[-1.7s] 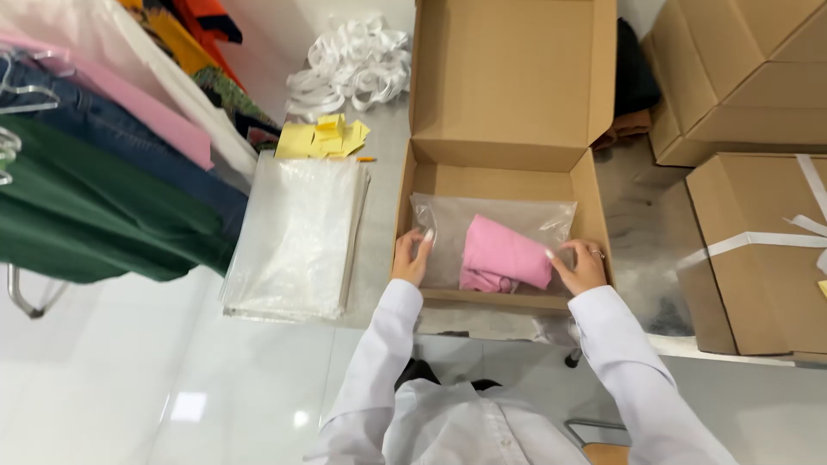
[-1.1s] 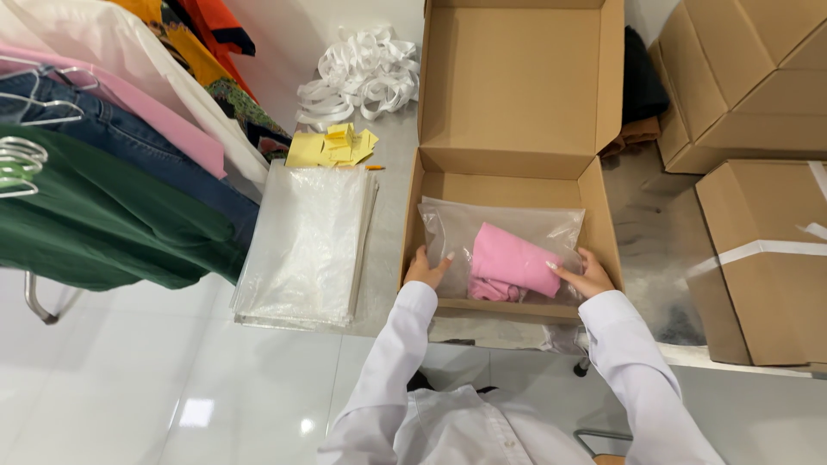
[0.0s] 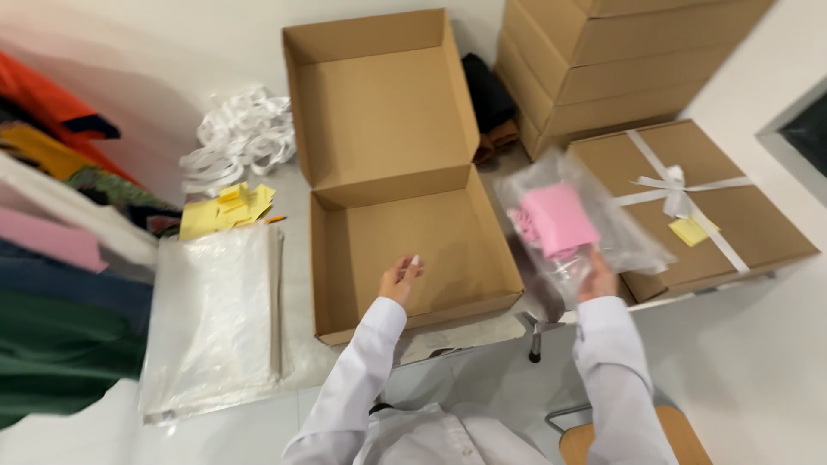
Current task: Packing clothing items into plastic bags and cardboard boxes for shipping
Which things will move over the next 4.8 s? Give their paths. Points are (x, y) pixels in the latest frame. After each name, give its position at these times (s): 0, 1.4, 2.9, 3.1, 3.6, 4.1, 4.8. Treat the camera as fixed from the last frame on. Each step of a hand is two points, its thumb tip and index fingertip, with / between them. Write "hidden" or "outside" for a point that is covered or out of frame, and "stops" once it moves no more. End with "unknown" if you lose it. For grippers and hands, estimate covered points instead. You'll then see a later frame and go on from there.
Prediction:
brown cardboard mailer box: (407, 248) (414, 233) (420, 226) (422, 228) (421, 224) (412, 246) (416, 246)
left hand: (417, 259)/(420, 256) (319, 135)/(304, 149) (309, 173)/(308, 182) (319, 177)/(315, 184) (282, 121)/(221, 89) (255, 229)/(254, 217) (347, 355)/(343, 309)
right hand: (588, 240)/(582, 236) (503, 243)/(491, 228) (474, 146)/(496, 114) (490, 149)/(512, 127) (519, 101)/(585, 44) (572, 163)/(577, 137) (552, 314)/(534, 277)

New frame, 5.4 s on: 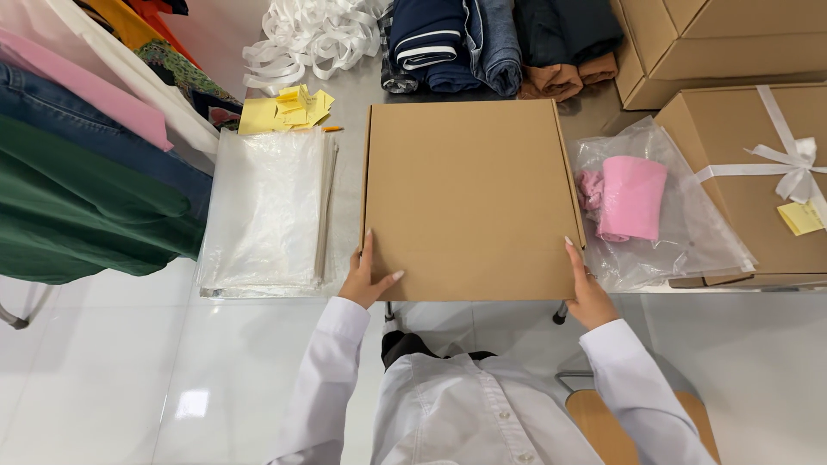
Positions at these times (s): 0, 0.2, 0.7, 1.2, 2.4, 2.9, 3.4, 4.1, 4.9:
brown cardboard mailer box: (470, 199) (471, 198) (470, 187) (488, 151) outside outside outside outside hidden
rolled pink garment: (627, 198) (627, 198) (627, 198) (627, 198) (627, 198) (627, 198) (627, 198) (627, 198) (608, 195)
clear plastic zip bag: (659, 209) (659, 209) (659, 209) (659, 209) (659, 209) (659, 209) (659, 209) (659, 209) (631, 204)
left hand: (401, 272)/(368, 232) (400, 279)/(367, 232) (402, 278)/(369, 232) (369, 198)/(375, 204) outside outside outside outside (417, 159)/(425, 163)
right hand: (569, 301)/(569, 242) (572, 294)/(566, 238) (579, 238)/(592, 238) (606, 206)/(598, 206) outside outside outside outside (585, 224)/(599, 203)

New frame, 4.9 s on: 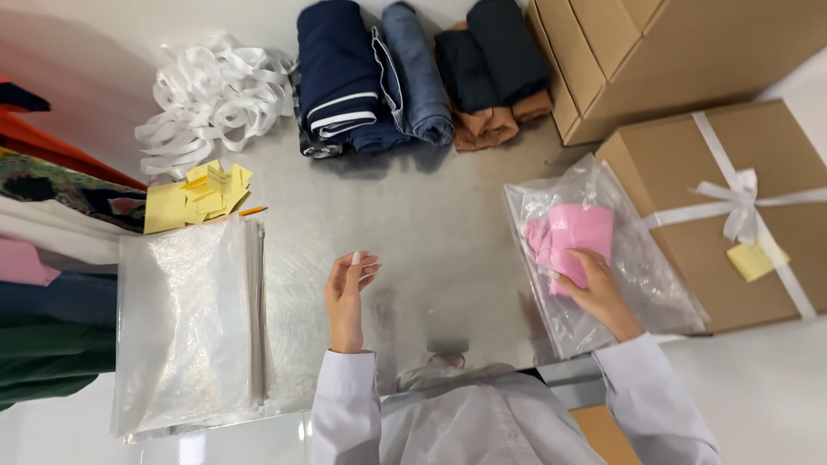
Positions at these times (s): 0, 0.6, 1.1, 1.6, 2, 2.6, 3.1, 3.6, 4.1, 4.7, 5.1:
rolled pink garment: (574, 243) (566, 236) (432, 251) (425, 254) (348, 266) (341, 273) stops
clear plastic zip bag: (600, 261) (592, 260) (460, 268) (445, 271) (409, 279) (414, 272) (406, 272) (396, 273) (388, 279) (394, 275) (387, 270)
left hand: (357, 256)/(368, 255) (390, 261)/(400, 262) (402, 282)/(400, 272) (397, 285)/(398, 272) (291, 289)/(321, 286) (399, 282)/(383, 260) (419, 282)/(404, 267) (477, 346)/(454, 298) (452, 307)/(445, 316) (465, 323)/(463, 327) (382, 298)/(387, 302)
right hand: (554, 277)/(565, 250) (545, 269)/(589, 229) (426, 277)/(452, 241) (465, 260)/(482, 256) (348, 303)/(343, 289) (511, 246)/(526, 231) (514, 272)/(516, 264) (477, 260)/(481, 258) (454, 304)/(464, 330) (499, 275)/(498, 289) (523, 195)/(522, 205)

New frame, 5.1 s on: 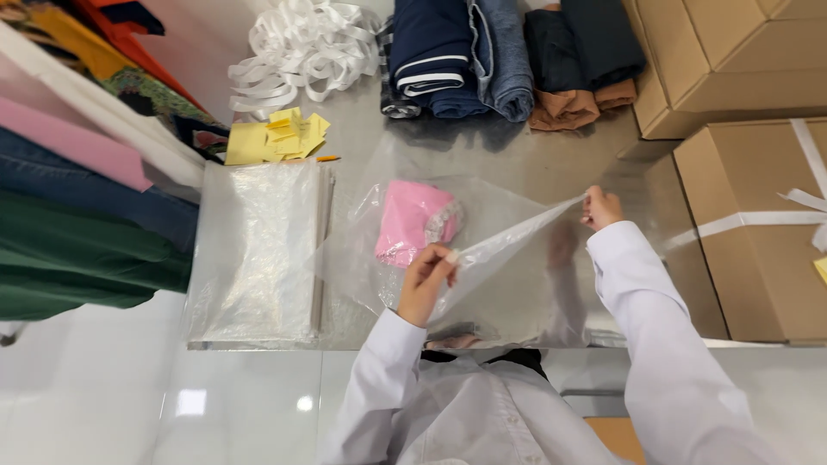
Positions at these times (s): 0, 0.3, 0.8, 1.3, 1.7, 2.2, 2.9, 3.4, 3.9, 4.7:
rolled pink garment: (416, 222) (416, 222) (416, 222) (416, 222) (416, 222) (418, 235) (453, 231) (623, 247) (642, 240) outside
clear plastic zip bag: (446, 239) (437, 239) (441, 257) (453, 253) (446, 258) (457, 258) (466, 251) (474, 257) (459, 251) (459, 251)
left hand: (451, 258)/(455, 262) (450, 267)/(453, 269) (502, 271)/(499, 279) (460, 249)/(461, 253) (515, 268)/(505, 268) (389, 245)/(380, 232) (412, 256)/(396, 238) (424, 250)/(392, 237) (500, 217)/(471, 206) (520, 118)/(520, 120)
right hand: (584, 190)/(582, 201) (535, 199)/(534, 225) (523, 265)/(520, 259) (557, 245)/(554, 234) (526, 240)/(520, 244) (459, 227)/(468, 222) (457, 231)/(484, 214) (630, 255)/(659, 242) (635, 244)/(682, 226) outside

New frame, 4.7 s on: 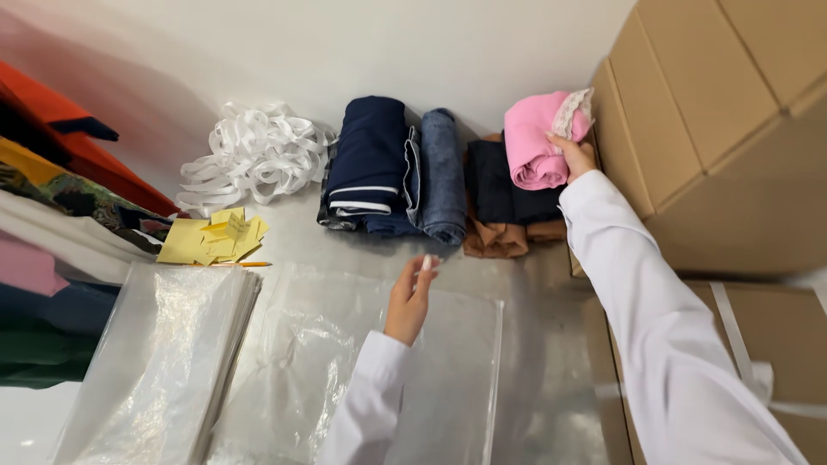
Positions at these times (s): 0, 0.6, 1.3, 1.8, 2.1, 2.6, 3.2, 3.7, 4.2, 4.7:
rolled pink garment: (545, 138) (538, 138) (530, 172) stops
clear plastic zip bag: (375, 368) (375, 368) (375, 368) (375, 368) (381, 379) (387, 369) (399, 367) (396, 367) (411, 359) (393, 368)
left hand: (428, 263)/(434, 258) (440, 267)/(447, 267) (363, 277)/(372, 274) (307, 337)/(310, 333) (267, 369)/(266, 362) (268, 383)/(265, 379) (277, 410)/(257, 384) (273, 418)/(272, 406) (296, 398)/(293, 388) (288, 339)/(290, 337)
right hand: (536, 128)/(562, 134) (507, 182)/(513, 151) (510, 235)/(512, 211) (475, 403)/(475, 384) (478, 420)/(502, 397) (491, 400)/(509, 407) (519, 404)/(548, 399) (520, 399)/(533, 401) (529, 408)/(538, 412) (530, 403)/(536, 406)

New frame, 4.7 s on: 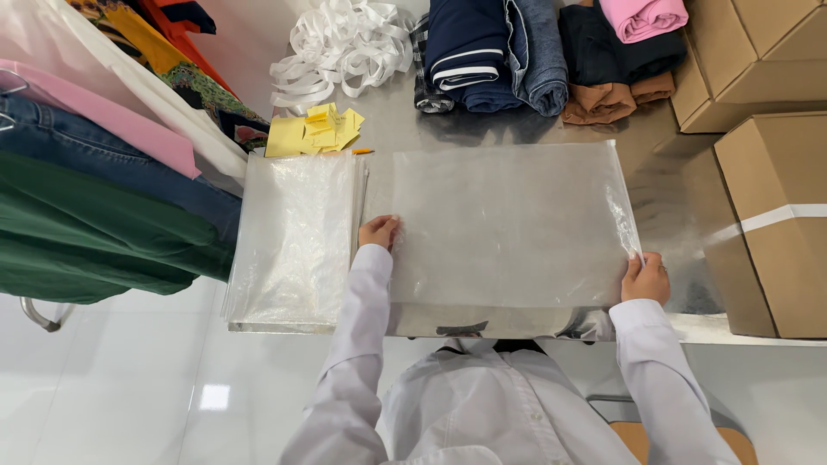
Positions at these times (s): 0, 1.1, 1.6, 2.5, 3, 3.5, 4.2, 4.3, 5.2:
left hand: (398, 218)/(397, 218) (428, 235)/(416, 208) (435, 237)/(424, 216) (441, 222)/(431, 200) (478, 213)/(459, 185) (437, 168)/(417, 155) (432, 164)/(412, 153) (433, 163)/(412, 153) (589, 145)/(583, 141)
right hand: (637, 255)/(642, 257) (593, 248)/(598, 221) (483, 257)/(486, 231) (453, 233)/(446, 210) (584, 199)/(600, 178) (582, 198)/(597, 177) (569, 166)/(583, 144) (572, 164)/(584, 145) (593, 146)/(598, 140)

